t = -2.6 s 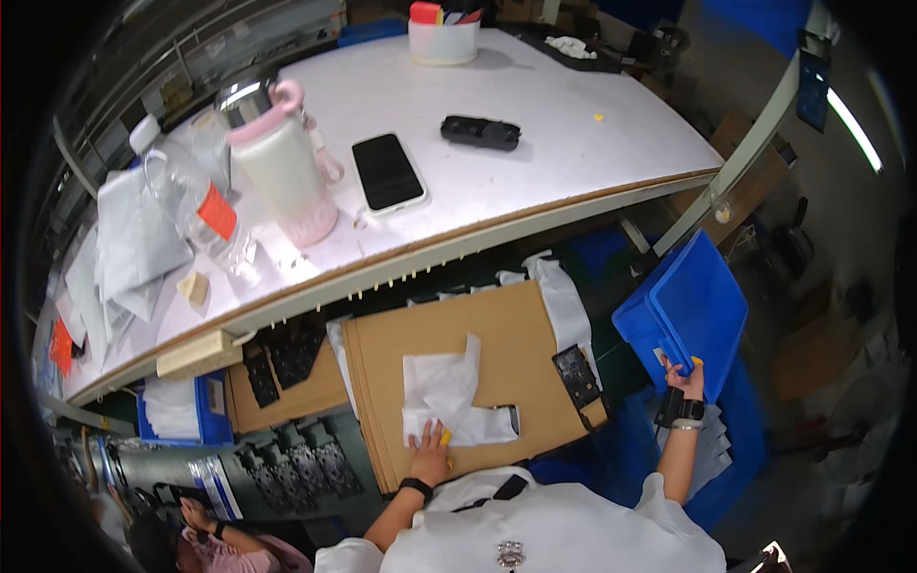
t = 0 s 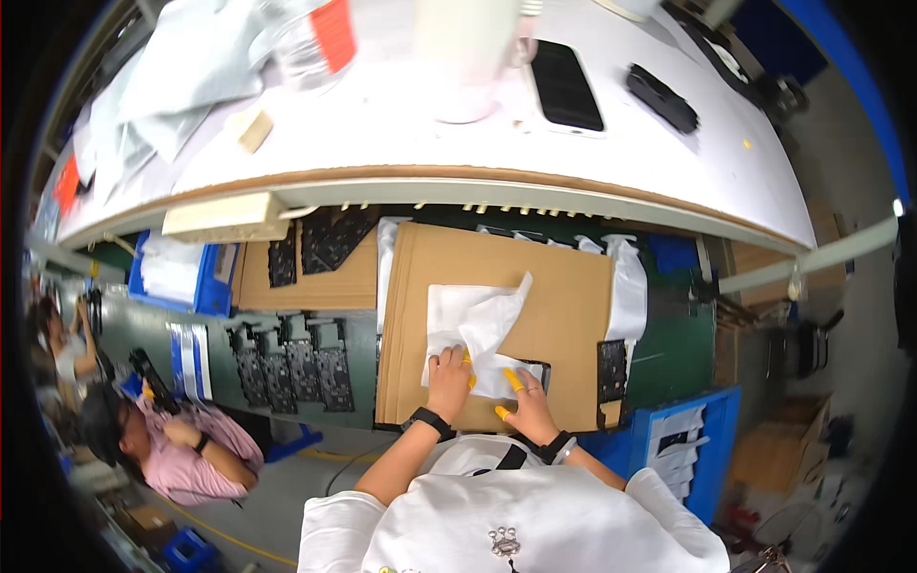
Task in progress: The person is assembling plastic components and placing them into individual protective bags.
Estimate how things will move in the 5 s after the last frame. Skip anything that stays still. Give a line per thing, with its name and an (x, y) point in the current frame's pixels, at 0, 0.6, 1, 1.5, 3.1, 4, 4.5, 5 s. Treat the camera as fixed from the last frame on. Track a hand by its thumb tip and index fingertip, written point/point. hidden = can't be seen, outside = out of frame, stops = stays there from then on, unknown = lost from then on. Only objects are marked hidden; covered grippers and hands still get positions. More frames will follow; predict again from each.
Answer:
bunch of white protective bags: (470, 318) (449, 295) (457, 290) (445, 303) (525, 370) (530, 347) (532, 348) (522, 353)
black plastic housing: (513, 377) (505, 349) (496, 350) (494, 347) (501, 322) (518, 396) (510, 396) (472, 361)
left hand: (471, 380)/(465, 367) (484, 361)/(477, 330) (465, 341)/(464, 327) (483, 351)/(473, 339) (499, 353)/(487, 340) (513, 463)/(559, 435) (505, 461)/(550, 434) (437, 371)/(500, 348)
right hand: (505, 402)/(513, 379) (514, 377)/(518, 369) (495, 379)/(503, 370) (495, 376)/(500, 364) (560, 393)/(558, 390) (548, 377)/(547, 373) (548, 372)/(547, 372) (540, 372)/(541, 363)

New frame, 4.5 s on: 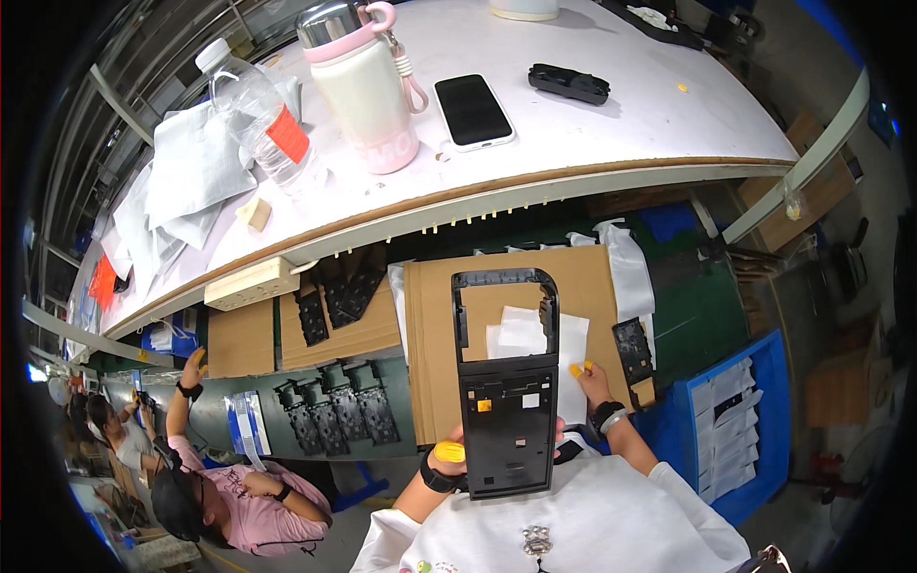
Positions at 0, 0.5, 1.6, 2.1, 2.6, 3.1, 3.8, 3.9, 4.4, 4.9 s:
bunch of white protective bags: (556, 351) (545, 358) (538, 365) (543, 367) (542, 368) (540, 367) (546, 367) (543, 367) (553, 369) (520, 363)
black plastic housing: (507, 384) (461, 365) (384, 310) (398, 312) (380, 322) hidden hidden hidden hidden (345, 296)
left hand: (493, 431)/(539, 405) (425, 366)/(478, 340) (394, 341)/(378, 330) (412, 319)/(390, 308) (388, 316)/(366, 306) (349, 330)/(338, 322) (370, 308)/(354, 313) (356, 312)/(347, 315) (356, 311)/(347, 307) (512, 388)/(519, 361)

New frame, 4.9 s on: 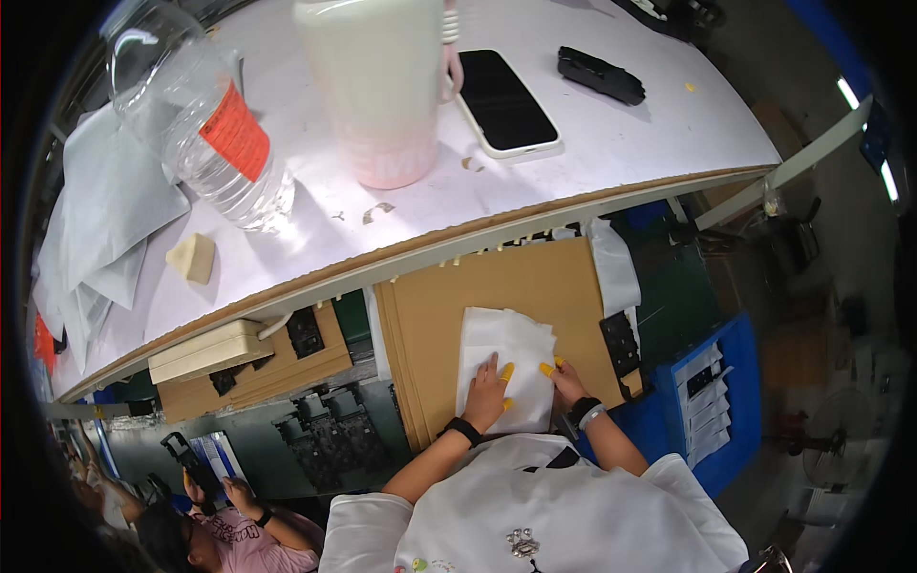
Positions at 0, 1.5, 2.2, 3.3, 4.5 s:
bunch of white protective bags: (507, 367) (502, 383) (518, 361) (518, 352) (525, 352)
black plastic housing: hidden (592, 255) (551, 352) (533, 344) (598, 370)
left hand: (506, 396)/(510, 368) (560, 281)/(555, 252) (524, 390)/(514, 364) (528, 384)/(508, 358) (521, 386)/(555, 344)
right hand: (542, 371)/(541, 363) (529, 378)/(526, 382) (543, 361)/(527, 365) (542, 370)/(531, 365) (547, 364)/(534, 368)

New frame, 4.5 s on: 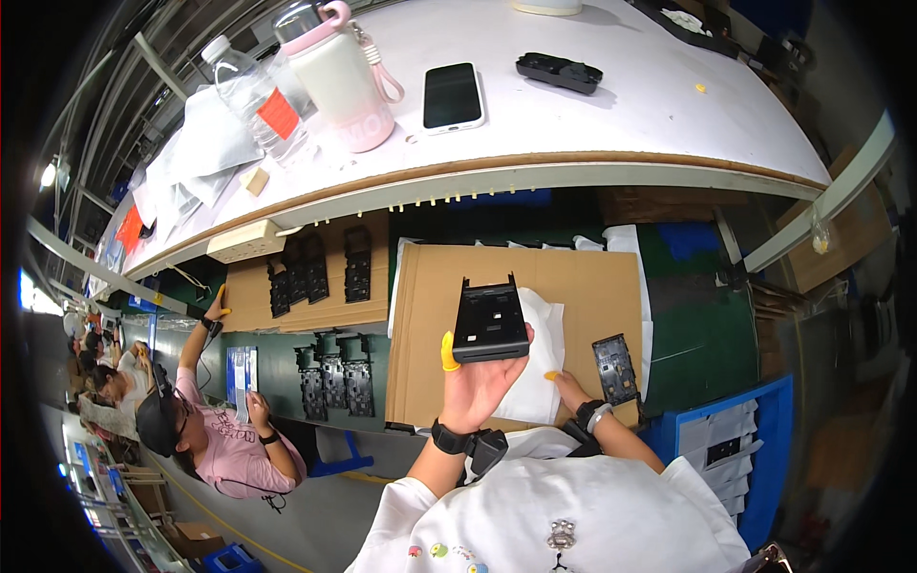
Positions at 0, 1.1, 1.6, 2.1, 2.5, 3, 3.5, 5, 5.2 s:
bunch of white protective bags: (533, 358) (505, 356) (501, 351) (488, 341) (533, 344) (527, 348) (534, 376) (495, 367) (522, 358)
black plastic housing: (490, 322) (359, 366) (372, 371) (372, 371) (372, 371) hidden hidden hidden hidden
black plastic housing: (616, 377) (616, 377) (613, 381) (589, 347) (524, 343) (362, 308) hidden hidden hidden
left hand: (444, 334)/(497, 314) (381, 373)/(363, 369) (600, 375)/(619, 370) (556, 384)/(604, 383) (482, 345)/(550, 343) (376, 342)/(374, 347) (359, 279)/(362, 284) (465, 373)/(474, 360) (472, 379)/(482, 369)
right hand: (550, 375)/(539, 377) (546, 375)/(536, 378) (531, 361)/(526, 358) (554, 382)/(545, 379) (545, 375)/(534, 374) (559, 373)/(551, 370) (560, 411)/(558, 402) (520, 400)/(521, 391) (537, 397)/(539, 389)

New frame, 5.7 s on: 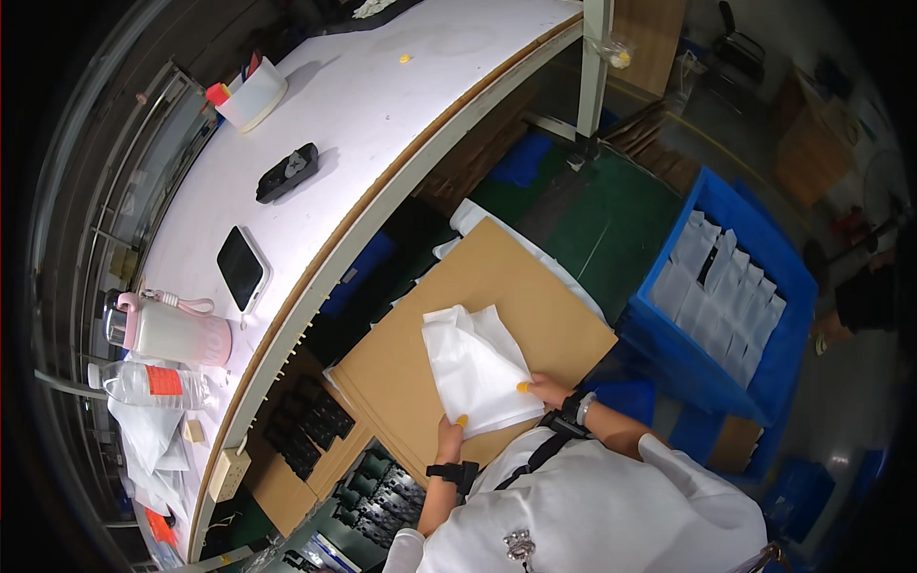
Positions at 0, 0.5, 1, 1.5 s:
bunch of white protective bags: (480, 370) (528, 326) (540, 332) (644, 249)
large brown cardboard sheet: (470, 347) (470, 347) (462, 361) (484, 285)
left hand: (464, 416)/(462, 406) (447, 429)/(424, 422) (412, 474)/(398, 471) (365, 416)/(350, 399)
right hand: (518, 387)/(516, 383) (570, 328)/(573, 316) (584, 323)/(578, 316) (647, 283)/(645, 271)

